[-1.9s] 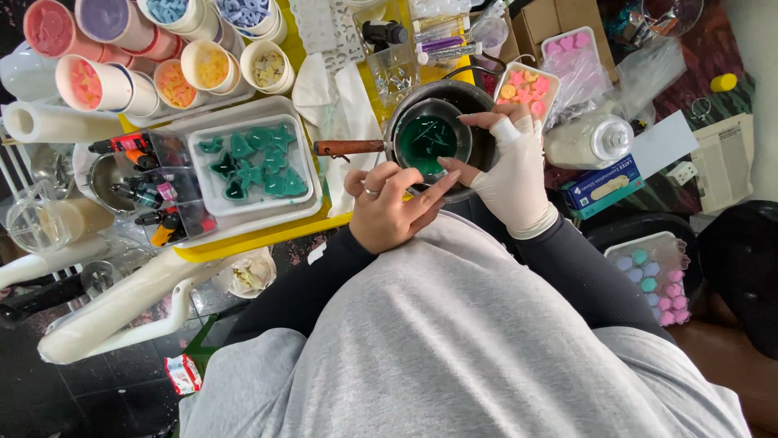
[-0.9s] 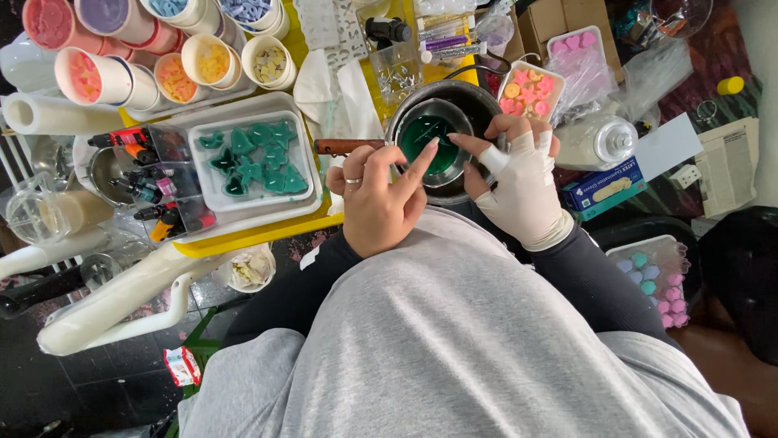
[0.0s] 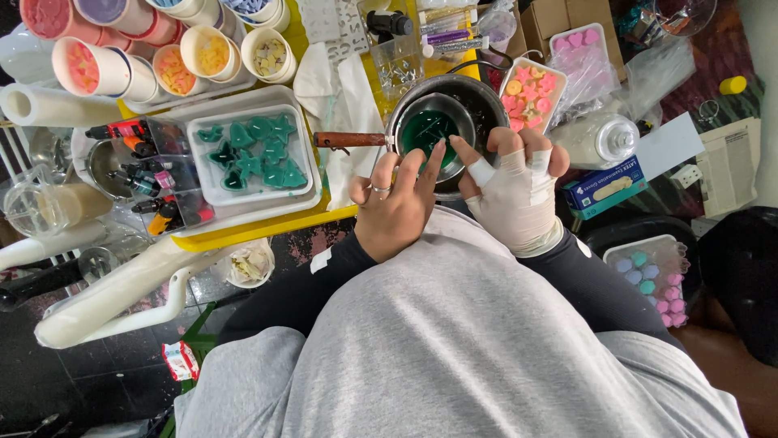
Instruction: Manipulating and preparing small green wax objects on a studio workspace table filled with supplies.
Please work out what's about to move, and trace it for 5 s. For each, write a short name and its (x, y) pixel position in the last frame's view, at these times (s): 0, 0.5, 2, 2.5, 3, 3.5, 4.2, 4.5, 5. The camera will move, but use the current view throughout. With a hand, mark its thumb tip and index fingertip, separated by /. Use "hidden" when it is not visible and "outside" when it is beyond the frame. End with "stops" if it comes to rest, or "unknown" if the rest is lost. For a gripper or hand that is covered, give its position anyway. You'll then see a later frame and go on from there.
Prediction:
long thin metal stirring spoon: hidden hidden hidden hidden hidden hidden (369, 172) (372, 161) (332, 205)
left hand: (422, 171)/(441, 141) (418, 161)/(423, 148) (419, 165)/(432, 150) (421, 160)/(428, 153) (395, 167)/(433, 138) (430, 159)/(420, 158) (358, 196)/(351, 200) (369, 189)/(363, 187) (316, 258)/(318, 254)
right hand: (470, 175)/(457, 142) (472, 157)/(476, 145) (451, 166)/(447, 145) (454, 146)/(454, 137) (425, 204)/(424, 147) (451, 159)/(468, 156) (473, 153)/(478, 153) (461, 153)/(467, 155) (404, 215)/(395, 203)

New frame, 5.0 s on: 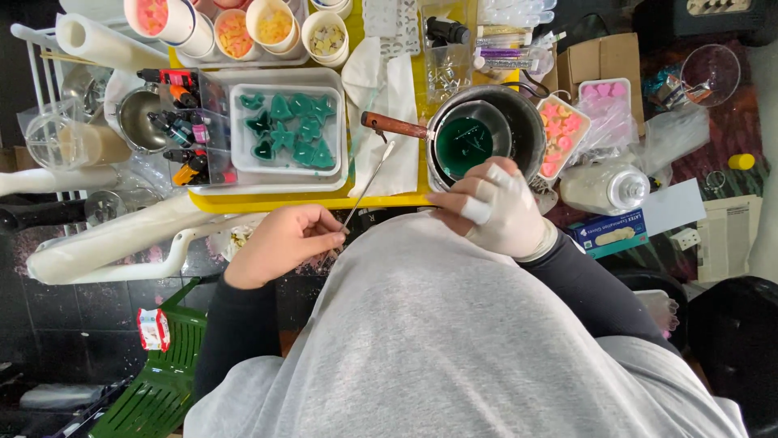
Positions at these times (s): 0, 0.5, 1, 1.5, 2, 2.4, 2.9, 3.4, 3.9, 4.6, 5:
long thin metal stirring spoon: (365, 191) (406, 144) (546, 146) (408, 96) (415, 82) (460, 74) (509, 135) (527, 161) (515, 182) (461, 210) (510, 163)
small steel melting pan with wooden handle: (470, 141) (470, 141) (470, 141) (460, 154) (460, 159) (463, 158) (463, 155) (467, 152) (468, 150) stops
left hand: (340, 239)/(341, 236) (421, 197)/(426, 205) (385, 134)/(373, 113) (384, 138)/(377, 131) (387, 141)/(379, 137) (386, 142)/(380, 137) (383, 138)/(378, 134) (386, 135)/(380, 133) stops
right hand: (436, 213)/(434, 199) (415, 215)/(408, 221) (598, 135)/(588, 131) (386, 70)/(388, 71) (375, 30)/(378, 31) (440, 1)/(442, 23) (538, 117)/(533, 118) (577, 145)/(562, 153) (533, 202)/(533, 195) (445, 246)/(458, 232) (520, 170)/(517, 174)

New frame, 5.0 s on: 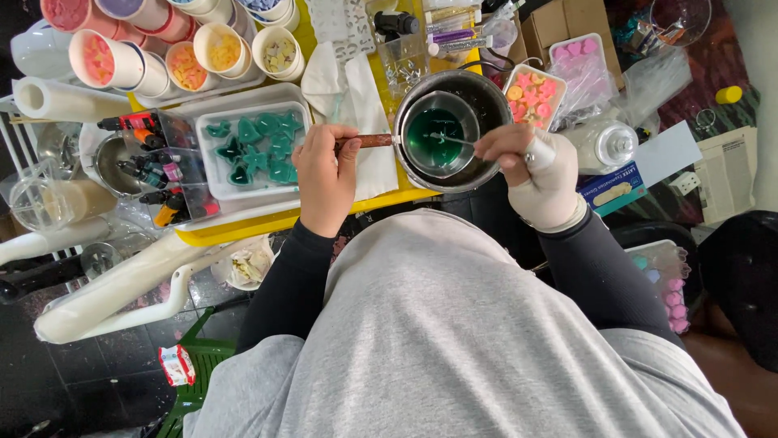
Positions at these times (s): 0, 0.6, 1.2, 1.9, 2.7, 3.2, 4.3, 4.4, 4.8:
long thin metal stirring spoon: (481, 146) (499, 126) (513, 131) (533, 144) (547, 143) (531, 137) (522, 157) (515, 162) (523, 149)
right hand: (492, 152)/(491, 156) (524, 106)/(520, 109) (540, 121)/(532, 131) (576, 136)/(560, 148) (605, 135)/(580, 147) (598, 115)/(572, 131) (532, 169)/(539, 164) (517, 171)/(531, 169) (535, 153)/(536, 161)

